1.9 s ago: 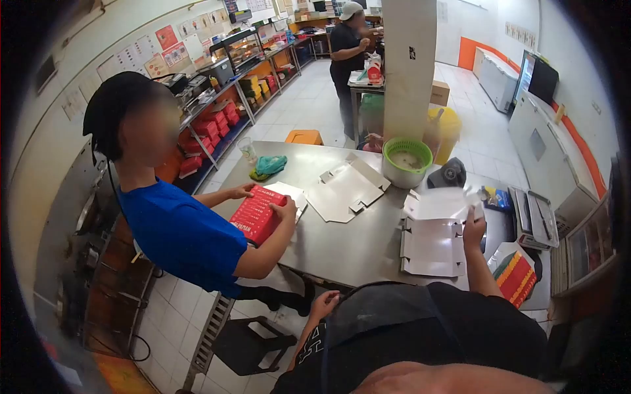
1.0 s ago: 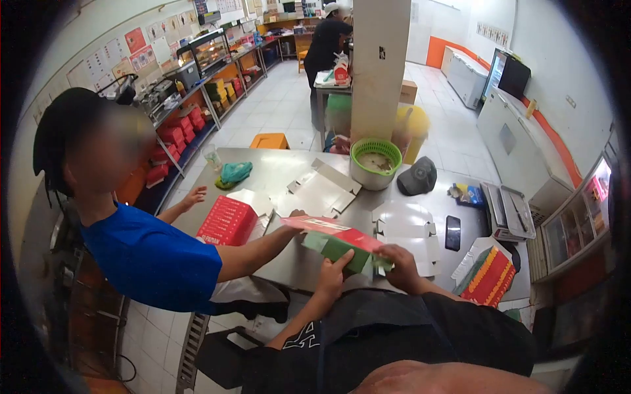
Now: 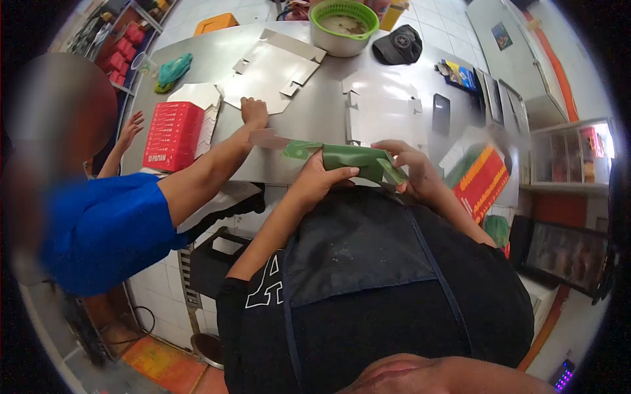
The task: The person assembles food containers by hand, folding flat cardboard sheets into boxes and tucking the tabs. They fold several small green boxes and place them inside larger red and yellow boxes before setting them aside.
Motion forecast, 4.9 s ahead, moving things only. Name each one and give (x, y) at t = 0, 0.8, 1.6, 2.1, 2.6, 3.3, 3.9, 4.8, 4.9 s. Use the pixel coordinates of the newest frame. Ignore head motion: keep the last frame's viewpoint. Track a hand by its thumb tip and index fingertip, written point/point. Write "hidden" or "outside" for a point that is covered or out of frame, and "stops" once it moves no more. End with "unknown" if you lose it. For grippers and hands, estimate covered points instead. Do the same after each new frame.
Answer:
red and green cardboard food box: (340, 161) (354, 144) (348, 154) (363, 146) (372, 130) (407, 132) (422, 103) (407, 113) (406, 115)
left hand: (355, 170)/(350, 152) (353, 145)/(358, 132) (358, 162)/(357, 145) (369, 156)/(377, 145) (367, 139)/(370, 127) (380, 158)/(370, 131) (392, 139)/(413, 129) (384, 144)/(404, 131) (385, 144)/(404, 131)
right hand: (386, 196)/(390, 161) (386, 186)/(381, 164) (383, 189)/(380, 168) (377, 172)/(399, 157) (395, 164)/(402, 132) (424, 125)/(421, 120) (434, 116)/(434, 114) (414, 129)/(408, 123) (412, 130)/(407, 124)

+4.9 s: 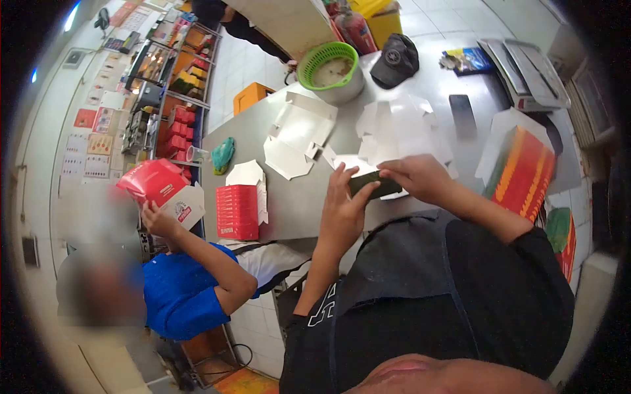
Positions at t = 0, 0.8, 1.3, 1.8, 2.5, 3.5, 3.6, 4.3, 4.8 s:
red and green cardboard food box: (377, 163) (340, 164) (355, 176) (360, 182) (380, 191) (380, 211) (381, 215) (372, 203) (371, 206)
left hand: (364, 198)/(375, 182) (322, 208)/(297, 183) (369, 225)/(319, 190) (388, 222)/(330, 179) (399, 240)/(380, 202) (377, 251)/(388, 224) (377, 252)/(389, 224) (377, 246)/(374, 221) (370, 244)/(377, 225)
right hand: (386, 176)/(384, 169) (400, 171)/(385, 178) (393, 184)/(373, 179) (394, 235)/(382, 234) (374, 164)/(362, 147) (384, 199)/(373, 188) (382, 199)/(377, 188) (370, 194)/(367, 183) (372, 201)/(380, 184)

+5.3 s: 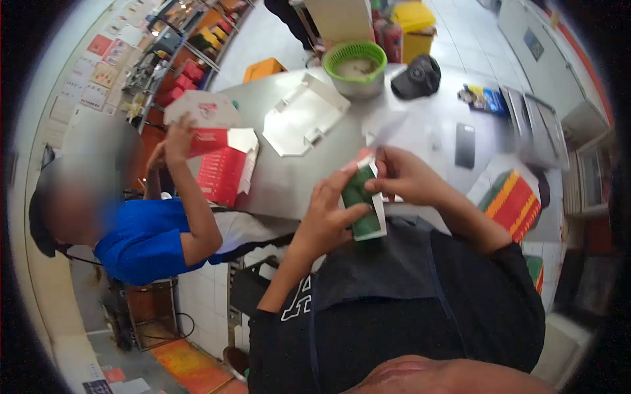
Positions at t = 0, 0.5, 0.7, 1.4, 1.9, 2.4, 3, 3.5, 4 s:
red and green cardboard food box: (367, 192) (362, 183) (356, 186) (343, 191) (301, 195) (272, 205) (268, 206) (248, 192) (242, 190)
left hand: (354, 226)/(365, 211) (354, 219)/(358, 209) (351, 217)/(354, 208) (337, 229)/(334, 202) (296, 232)/(286, 206) (276, 237)/(269, 223) (274, 231)/(268, 216) (273, 217)/(249, 192) (266, 211)/(242, 193)
right hand: (368, 186)/(383, 175) (366, 182)/(370, 179) (360, 183)/(364, 186) (351, 174)/(352, 185) (312, 186)/(323, 194) (269, 200)/(282, 200) (264, 205)/(276, 210) (260, 185)/(261, 184) (259, 199)/(255, 193)

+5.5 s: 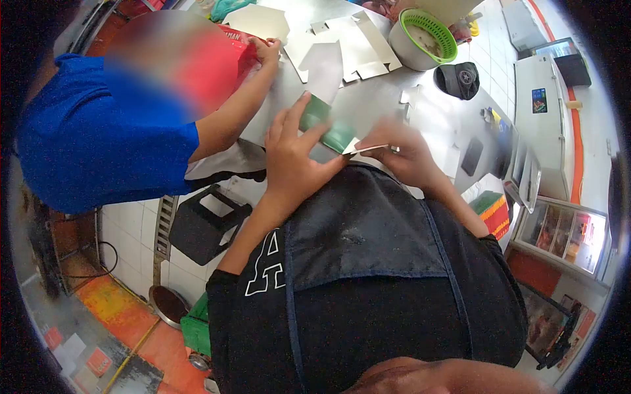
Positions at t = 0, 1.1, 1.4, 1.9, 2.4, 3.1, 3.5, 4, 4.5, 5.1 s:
red and green cardboard food box: (330, 118) (349, 122) (350, 127) (328, 106) (352, 116) (354, 120) (354, 120) (361, 131) (375, 160) (375, 160)
red and green cardboard food box: (434, 126) (434, 126) (434, 126) (434, 126) (434, 126) (434, 126) (434, 126) (448, 132) (494, 134) (454, 96)
left hand: (340, 154)/(330, 121) (348, 161)/(354, 136) (347, 167)/(355, 144) (331, 148)/(309, 93) (334, 148)/(328, 115) (311, 157)/(307, 137) (324, 149)/(313, 126) (335, 148)/(332, 118) (371, 158)/(370, 138) (374, 115)/(374, 108)
right hand: (368, 153)/(360, 148) (358, 135)/(367, 135) (367, 131)/(363, 132) (391, 105)/(379, 94) (383, 130)/(387, 113) (395, 164)/(405, 147) (401, 168)/(410, 168) (417, 165)/(419, 165) (511, 137)/(499, 131) (403, 146)/(399, 114)

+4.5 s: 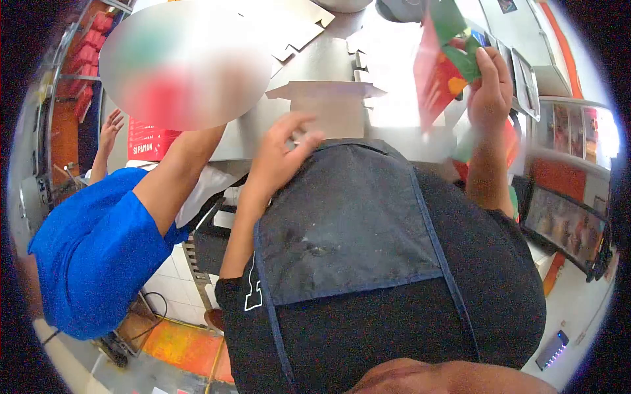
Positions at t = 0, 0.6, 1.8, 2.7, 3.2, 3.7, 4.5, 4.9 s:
red and green cardboard food box: (446, 64) (305, 75) outside (237, 63) (312, 166) (442, 143) (509, 106) (497, 95)
left hand: (321, 141)/(314, 117) (303, 94)/(302, 84) (341, 121)/(350, 129) (299, 79)/(303, 62) (353, 128)/(353, 102) (373, 110)/(358, 75) (443, 97)/(432, 64) (442, 104)/(417, 68)
right hand: (481, 52)/(464, 49) (324, 133)/(307, 93) (408, 58)/(405, 44) (366, 118)/(355, 96) (419, 134)/(405, 90) (413, 150)/(414, 127) (449, 135)/(465, 112) (445, 121)/(461, 103)

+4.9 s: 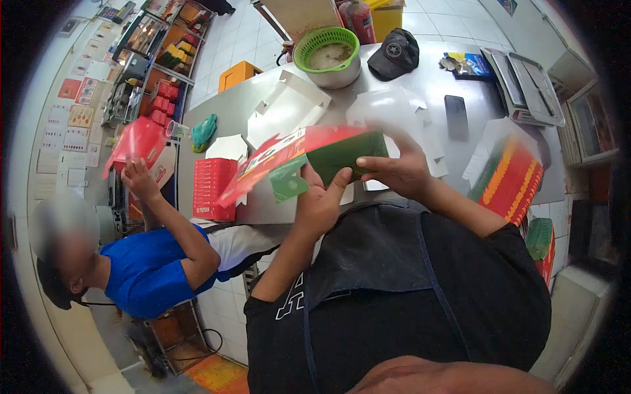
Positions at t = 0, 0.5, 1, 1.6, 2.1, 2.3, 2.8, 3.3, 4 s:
red and green cardboard food box: (320, 156) (350, 124) (380, 117) (379, 92) (366, 87) (359, 90) (338, 106) (321, 115) (358, 135)
left hand: (346, 168)/(329, 145) (357, 153)/(348, 124) (371, 163)/(347, 123) (349, 140)/(358, 124) (343, 139)/(354, 129) (343, 138)/(353, 123) (281, 140)/(303, 119) (360, 169)/(290, 124) (371, 195)/(347, 140)
right hand: (363, 180)/(358, 162) (363, 200)/(377, 160) (409, 87)/(411, 76) (399, 98)/(407, 84) (382, 106)/(381, 90) (375, 110)/(376, 97) (400, 126)/(385, 125) (385, 170)/(352, 159) (372, 101)/(355, 80)

